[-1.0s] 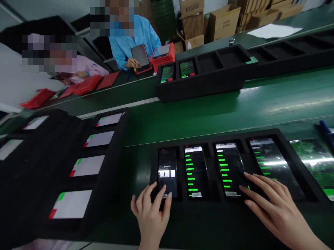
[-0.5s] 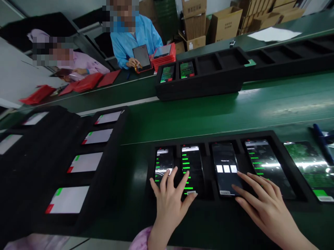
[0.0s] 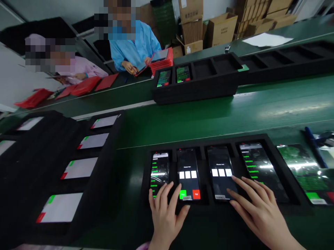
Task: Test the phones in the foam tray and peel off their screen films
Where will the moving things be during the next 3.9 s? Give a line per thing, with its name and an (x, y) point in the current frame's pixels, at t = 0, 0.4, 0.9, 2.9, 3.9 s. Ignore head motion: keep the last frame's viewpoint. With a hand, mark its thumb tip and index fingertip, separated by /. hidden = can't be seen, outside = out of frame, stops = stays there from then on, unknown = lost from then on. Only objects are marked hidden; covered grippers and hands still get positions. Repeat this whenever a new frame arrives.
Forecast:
left hand: (183, 202)/(179, 186) (186, 204)/(186, 187) (184, 203)/(186, 187) (187, 209)/(187, 200) (188, 193)/(184, 177)
right hand: (235, 199)/(228, 191) (233, 198)/(227, 191) (233, 195)/(227, 191) (281, 206)/(268, 188) (235, 207)/(227, 192)

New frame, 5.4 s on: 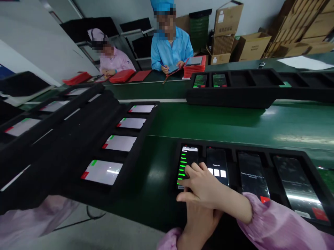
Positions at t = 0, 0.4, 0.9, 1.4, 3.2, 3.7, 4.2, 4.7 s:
left hand: (222, 200)/(212, 183) (223, 200)/(214, 183) (213, 201)/(210, 186) (209, 200)/(207, 188) unknown
right hand: (173, 203)/(179, 186) (246, 179)/(227, 169) (236, 186)/(229, 176) (298, 230)/(276, 217) unknown

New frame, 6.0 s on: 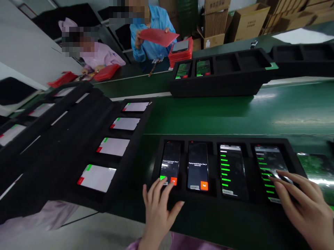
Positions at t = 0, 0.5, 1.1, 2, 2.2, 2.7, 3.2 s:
left hand: (175, 197)/(171, 182) (190, 198)/(188, 184) (189, 199)/(188, 186) (166, 152)/(166, 146) (184, 154)/(183, 150) (165, 156)/(167, 150) (164, 158)/(166, 153)
right hand: (276, 184)/(270, 181) (279, 184)/(271, 181) (287, 163)/(275, 154) (227, 158)/(227, 153) (258, 170)/(252, 163) (268, 165)/(258, 158) (264, 162)/(259, 156)

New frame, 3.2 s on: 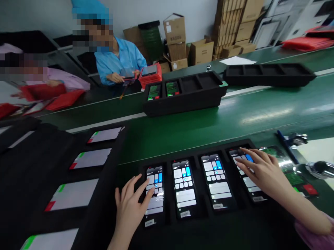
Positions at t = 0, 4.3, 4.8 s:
left hand: (146, 189)/(150, 181) (174, 183)/(173, 168) (138, 201)/(132, 191)
right hand: (239, 164)/(235, 159) (259, 189)/(248, 179) unknown

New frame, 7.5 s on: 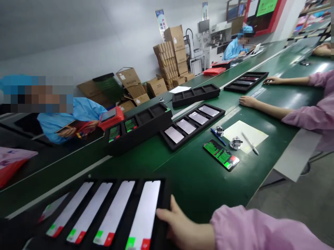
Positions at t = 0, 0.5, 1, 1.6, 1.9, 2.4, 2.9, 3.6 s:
black foam tray with four phones: (102, 212) (139, 205) (166, 200) stops
right hand: (154, 215)/(153, 198) (227, 144)/(223, 140) (226, 147)/(223, 137) (181, 155)/(186, 155) (183, 155)/(188, 157) (209, 182)/(218, 193) unknown

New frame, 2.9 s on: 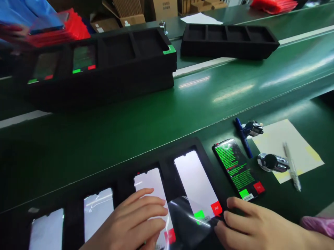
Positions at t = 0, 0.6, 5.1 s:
clear screen film: hidden (196, 182) (191, 168)
left hand: (161, 231)/(170, 224) (132, 190)/(139, 174) unknown

